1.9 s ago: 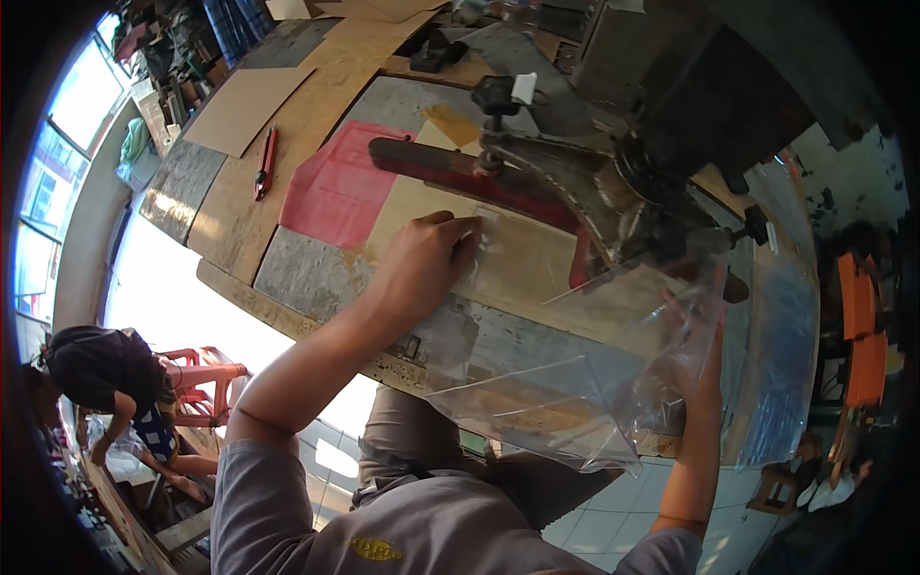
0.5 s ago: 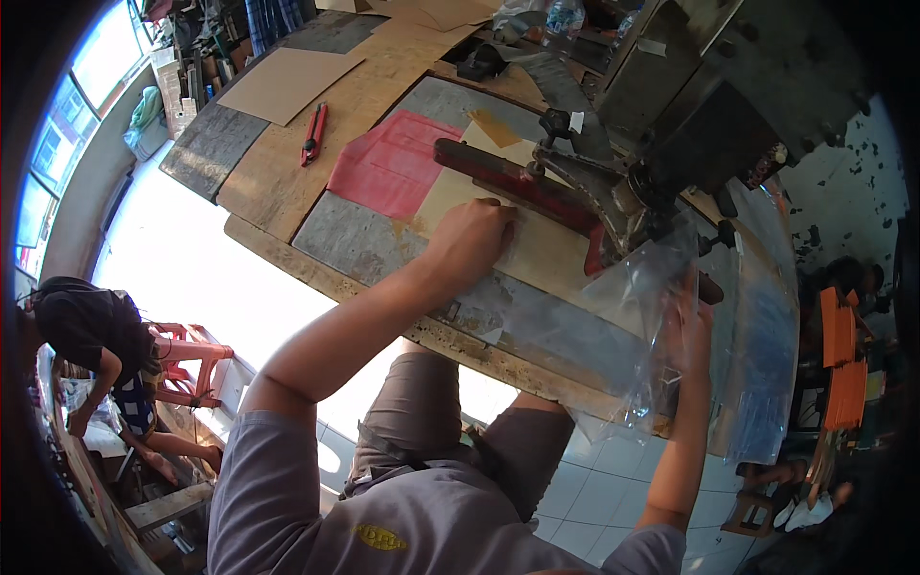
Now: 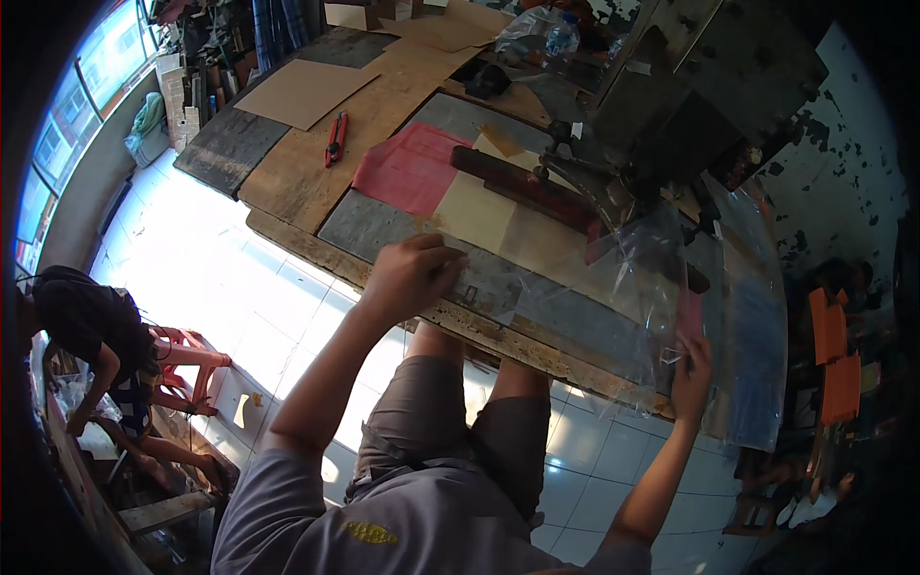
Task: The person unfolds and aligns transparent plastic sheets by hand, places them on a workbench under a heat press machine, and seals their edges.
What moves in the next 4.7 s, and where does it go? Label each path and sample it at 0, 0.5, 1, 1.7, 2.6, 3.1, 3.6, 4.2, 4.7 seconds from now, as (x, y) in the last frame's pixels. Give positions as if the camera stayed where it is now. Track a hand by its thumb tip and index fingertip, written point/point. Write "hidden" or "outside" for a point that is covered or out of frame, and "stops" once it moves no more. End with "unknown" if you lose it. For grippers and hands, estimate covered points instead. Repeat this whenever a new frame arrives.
transparent plastic cover: (601, 295) (600, 294) (600, 295) (599, 296) (600, 295) (605, 292) (599, 296) (548, 368) (545, 369)
left hand: (457, 268)/(461, 253) (416, 311)/(408, 276) (417, 311)/(408, 280) (418, 314)/(408, 282) (418, 315)/(408, 283) (422, 313)/(414, 282) (425, 309)/(420, 279) (499, 278)/(491, 257) (494, 279)/(492, 226)
right hand: (680, 345)/(680, 334) (705, 359)/(703, 359) (707, 362)/(704, 362) (706, 363)/(704, 362) (707, 362)/(705, 361) (704, 353)/(701, 348) (684, 327)/(672, 317) (645, 399)/(663, 367) (651, 401)/(667, 367)

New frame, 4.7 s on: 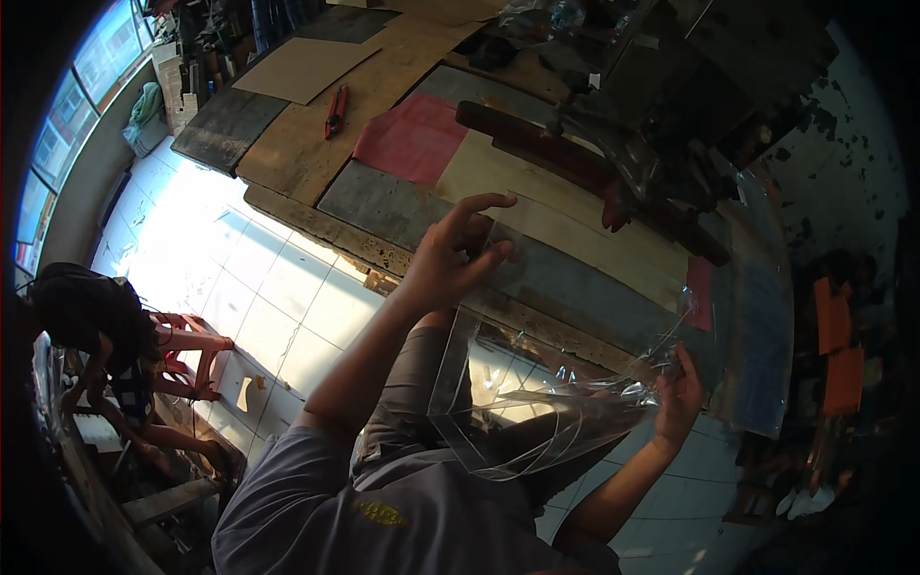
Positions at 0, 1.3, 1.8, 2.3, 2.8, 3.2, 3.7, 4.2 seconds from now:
transparent plastic cover: (555, 345) (557, 355) (553, 353) (559, 373) (554, 378) (545, 368) (510, 355) (480, 349)
left hand: (502, 249)/(500, 194) (492, 246)/(490, 185) (507, 236)/(501, 186) (523, 245)/(504, 165) (545, 422)/(555, 384) (574, 411)/(594, 356) (550, 406)/(545, 394) (520, 427)/(518, 417)
right hand: (662, 381)/(677, 346) (654, 380)/(672, 346) (655, 385)/(673, 352) (671, 395)/(689, 357) (640, 419)/(666, 376) (603, 431)/(634, 387) (579, 443)/(599, 411) (568, 405)/(572, 387)

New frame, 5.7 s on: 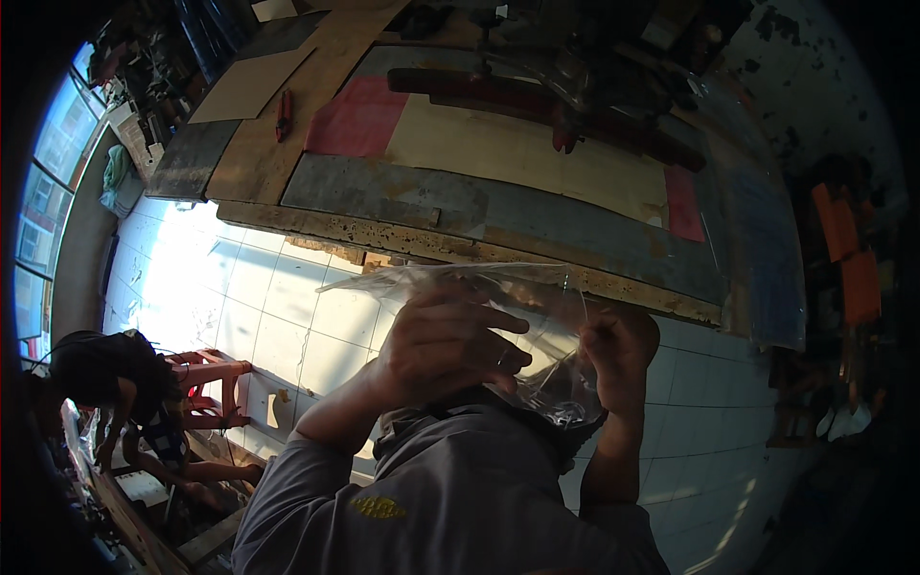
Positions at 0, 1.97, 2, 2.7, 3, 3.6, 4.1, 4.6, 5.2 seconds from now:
transparent plastic cover: (503, 323) (572, 310) (577, 305) (569, 276) (569, 277) (567, 281) (548, 286) (547, 293) (542, 290)
left hand: (512, 374)/(510, 356) (475, 272)/(459, 262) (477, 257)/(465, 249) (495, 210)/(499, 175) (496, 209)/(505, 177) (488, 194)/(492, 168) (462, 183)/(467, 174) (446, 200)/(451, 193) (444, 182)/(449, 176)
right hand: (587, 333)/(589, 334) (691, 265)/(682, 257) (698, 262)/(689, 253) (688, 240)/(678, 239) (686, 240)/(678, 238) (687, 243)/(674, 245) (675, 267)/(661, 263) (666, 280)/(660, 260) (658, 263)/(650, 262)

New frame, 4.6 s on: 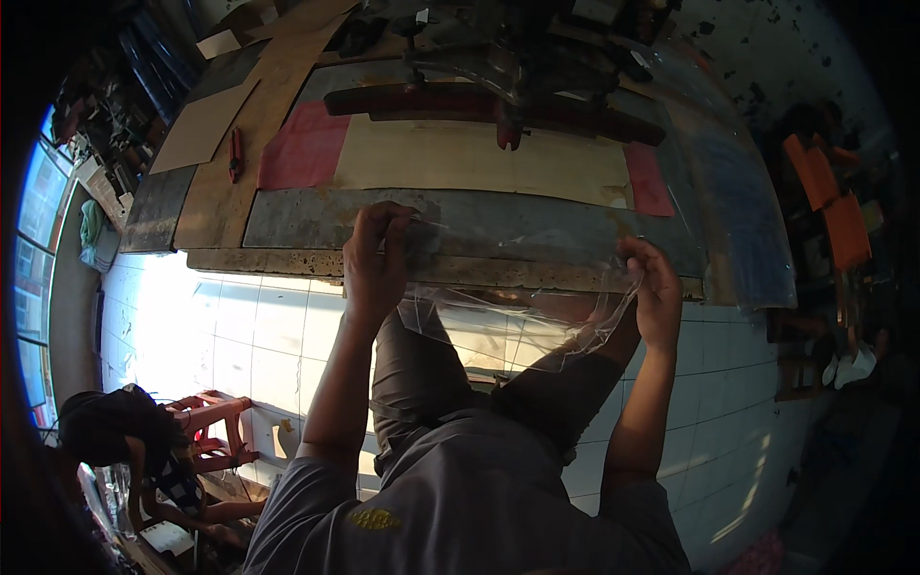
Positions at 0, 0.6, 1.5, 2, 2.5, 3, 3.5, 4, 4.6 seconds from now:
right hand: (638, 261)/(630, 242) (626, 246)/(619, 246) (634, 232)/(623, 233) (607, 247)/(606, 248) (623, 237)/(611, 239) (629, 237)/(617, 236) stops

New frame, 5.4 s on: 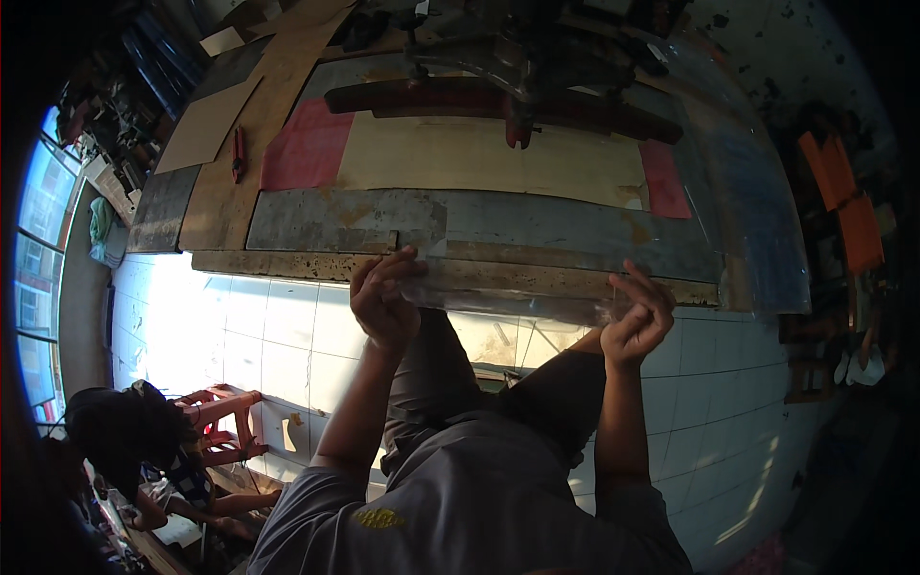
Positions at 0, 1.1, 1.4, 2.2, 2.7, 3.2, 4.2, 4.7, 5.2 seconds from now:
transparent plastic cover: (510, 295) (504, 294) (504, 297) (524, 313) (518, 292) (523, 284) (514, 237) (518, 239) (521, 231)
left hand: (394, 287)/(389, 281) (396, 285)/(388, 285) (386, 278)/(378, 276) (367, 205)/(383, 207) (385, 192)/(398, 197) (381, 178)/(391, 189) (419, 144)/(411, 145) (411, 156)/(412, 148) (411, 149)/(414, 140)
right hand: (639, 297)/(630, 286) (621, 301)/(611, 290) (629, 293)/(624, 281) (704, 248)/(686, 246) (686, 224)/(669, 227) (689, 226)/(674, 222) (605, 165)/(605, 159) (613, 166)/(606, 156) (616, 164)/(609, 155)

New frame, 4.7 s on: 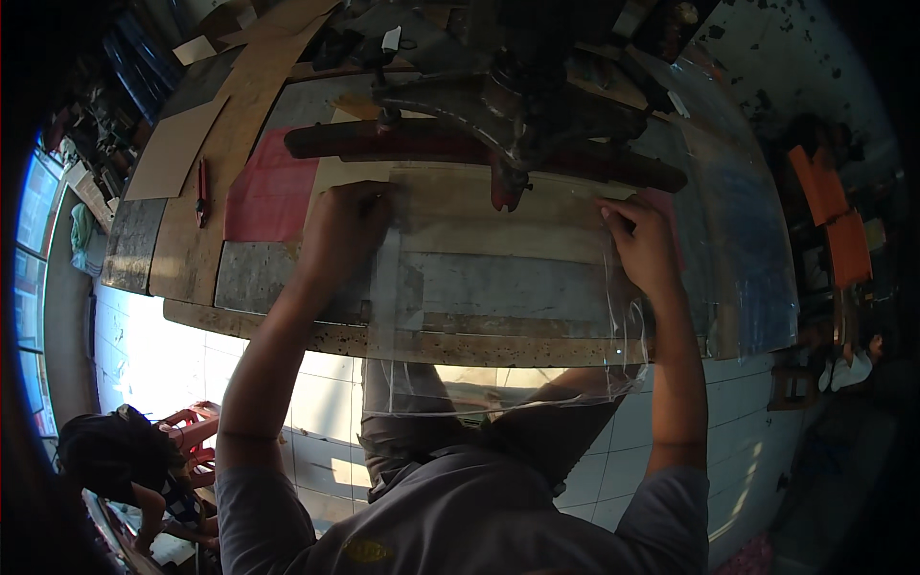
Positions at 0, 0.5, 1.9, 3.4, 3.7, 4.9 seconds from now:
transparent plastic cover: (500, 295) (504, 288) (508, 285) stops
left hand: (384, 202)/(386, 190) (384, 195)/(387, 182) (393, 200)/(400, 184) (320, 346)/(293, 316) (334, 332)/(296, 319) (348, 315)/(294, 323)
right hand: (607, 211)/(599, 198) (610, 209)/(603, 198) (617, 208)/(612, 197) (674, 282)/(668, 271) (674, 282)/(670, 273) (672, 284)/(669, 279)

